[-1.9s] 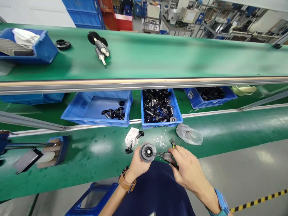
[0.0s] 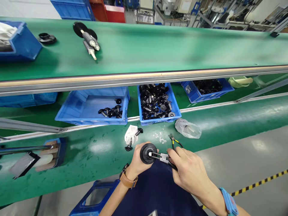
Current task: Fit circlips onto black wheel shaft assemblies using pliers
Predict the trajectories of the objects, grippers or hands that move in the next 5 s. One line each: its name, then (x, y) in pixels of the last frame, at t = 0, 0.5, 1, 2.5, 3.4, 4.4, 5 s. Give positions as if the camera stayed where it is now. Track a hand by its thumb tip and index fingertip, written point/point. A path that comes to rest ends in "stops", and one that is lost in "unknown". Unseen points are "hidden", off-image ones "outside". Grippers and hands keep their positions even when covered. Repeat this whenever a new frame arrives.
black wheel shaft assembly: (148, 154) (148, 153) (148, 153) (148, 154) (143, 145) (144, 150) (144, 152)
black-handled circlip pliers: (166, 158) (166, 158) (165, 159) (164, 161) (156, 152) (160, 155) (160, 159)
small metal circlip: (150, 154) (150, 154) (149, 154) (150, 155) (144, 145) (145, 151) (145, 152)
left hand: (157, 151)/(155, 155) (157, 150)/(154, 154) (156, 150)/(152, 155) (153, 152)/(154, 154) (148, 143)/(145, 140) (152, 145)/(148, 149) (154, 145)/(147, 150)
right hand: (178, 164)/(170, 157) (177, 163)/(170, 159) (177, 164)/(171, 162) (175, 165)/(171, 163) (164, 157)/(162, 156) (170, 161)/(166, 158) (172, 161)/(168, 161)

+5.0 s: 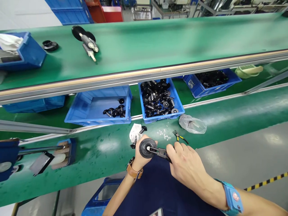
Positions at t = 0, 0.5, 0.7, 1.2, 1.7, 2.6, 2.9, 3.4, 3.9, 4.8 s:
black wheel shaft assembly: (148, 148) (146, 144) (145, 148) (152, 152) (150, 154) (148, 157) (148, 157) (148, 156) (150, 157) hidden
black-handled circlip pliers: (162, 154) (177, 135) (186, 133) (188, 135) stops
yellow-handled pliers: (178, 137) (178, 137) (178, 137) (177, 137) (182, 146) (169, 164) (170, 163) (170, 163) (171, 163) (177, 144)
left hand: (157, 141)/(151, 146) (157, 140)/(151, 144) (155, 143)/(150, 147) (164, 148)/(157, 152) unknown
right hand: (175, 156)/(171, 156) (176, 138)/(177, 138) (184, 135)/(187, 135) (176, 141)/(179, 138) (178, 150)/(176, 143) (172, 164)/(169, 158) (172, 163)/(170, 158) (179, 165)/(172, 158) (182, 164)/(175, 161) (173, 145)/(172, 143)

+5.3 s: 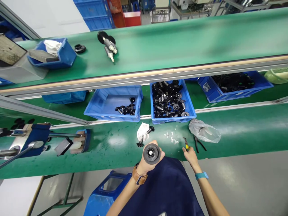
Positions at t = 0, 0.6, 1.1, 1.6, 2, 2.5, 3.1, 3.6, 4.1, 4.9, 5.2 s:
black wheel shaft assembly: hidden (146, 137) (121, 109) stops
black wheel shaft assembly: hidden hidden hidden (161, 109) (163, 106) (157, 139) (144, 144) (157, 146) (160, 151) stops
yellow-handled pliers: (187, 146) (185, 141) (186, 139) stops
right hand: (183, 147)/(186, 147) (184, 142)/(190, 142) (182, 144)/(183, 141) (161, 106)/(164, 104) (162, 106)/(167, 104) (161, 134)/(156, 141) (167, 140)/(167, 140) (168, 141)/(160, 133) (176, 146)/(164, 139) (177, 147)/(165, 141) (177, 152)/(169, 137)

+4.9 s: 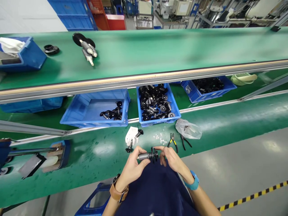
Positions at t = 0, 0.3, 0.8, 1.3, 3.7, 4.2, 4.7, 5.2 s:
black wheel shaft assembly: (149, 155) (150, 155) (151, 156) (152, 156) (141, 147) stops
small metal circlip: hidden hidden hidden hidden (155, 138) (152, 144) (150, 148) hidden
left hand: (148, 158)/(145, 156) (149, 157)/(146, 155) (150, 158)/(147, 156) (151, 158)/(148, 157) (150, 148)/(146, 151) stops
right hand: (164, 149)/(153, 144) (164, 154)/(156, 139) (152, 167)/(151, 145) (155, 167)/(152, 146) (153, 137)/(153, 138) (153, 145)/(151, 146) (152, 149)/(148, 149) (171, 137)/(172, 136)

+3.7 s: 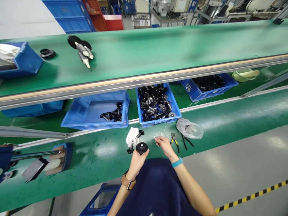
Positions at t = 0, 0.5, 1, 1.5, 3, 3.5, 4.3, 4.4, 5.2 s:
black wheel shaft assembly: (142, 148) (142, 148) (141, 147) (141, 147) (138, 153) (139, 154) (139, 155) (139, 155) (144, 164)
black-handled circlip pliers: (185, 139) (185, 139) (185, 139) (185, 139) (161, 158) (162, 159) (163, 158) (164, 158) (161, 166)
small metal circlip: (156, 139) (153, 145) (150, 149) hidden (149, 159) (149, 159) (150, 159) (151, 157) (145, 165)
left hand: (150, 149)/(146, 153) (152, 147)/(148, 156) (151, 148)/(149, 153) (151, 147)/(147, 153) (150, 157)/(144, 161) (151, 158)/(145, 162) (151, 158)/(146, 161) (151, 158)/(146, 160) (150, 165)/(152, 165)
right hand: (154, 138)/(154, 139) (153, 146)/(151, 148) (152, 151)/(149, 150) (172, 137)/(172, 136) (166, 159)/(160, 153) (166, 160)/(161, 154) (168, 156)/(164, 154) (169, 156)/(165, 153) (169, 162)/(164, 159)

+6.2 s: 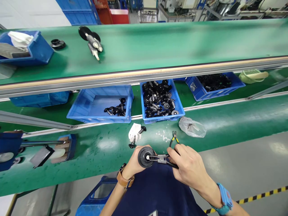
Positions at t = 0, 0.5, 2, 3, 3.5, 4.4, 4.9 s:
black wheel shaft assembly: (146, 157) (147, 156) (144, 149) (141, 148) (143, 146) (149, 145) (146, 147)
black-handled circlip pliers: (164, 159) (164, 158) (160, 156) (155, 157) (156, 155) (184, 138) (184, 138)
small metal circlip: (148, 158) (148, 157) (145, 149) (141, 148) (144, 146) hidden hidden
left hand: (154, 160)/(155, 159) (153, 159)/(155, 158) (150, 144)/(151, 143) (148, 141)/(145, 143) (151, 142)/(149, 141) (159, 141)/(155, 145) (153, 142)/(153, 144)
right hand: (177, 158)/(168, 153) (176, 157)/(168, 153) (168, 158)/(165, 152) (163, 163)/(162, 157) (160, 160)/(162, 150) (170, 143)/(178, 140) (170, 142)/(171, 143)

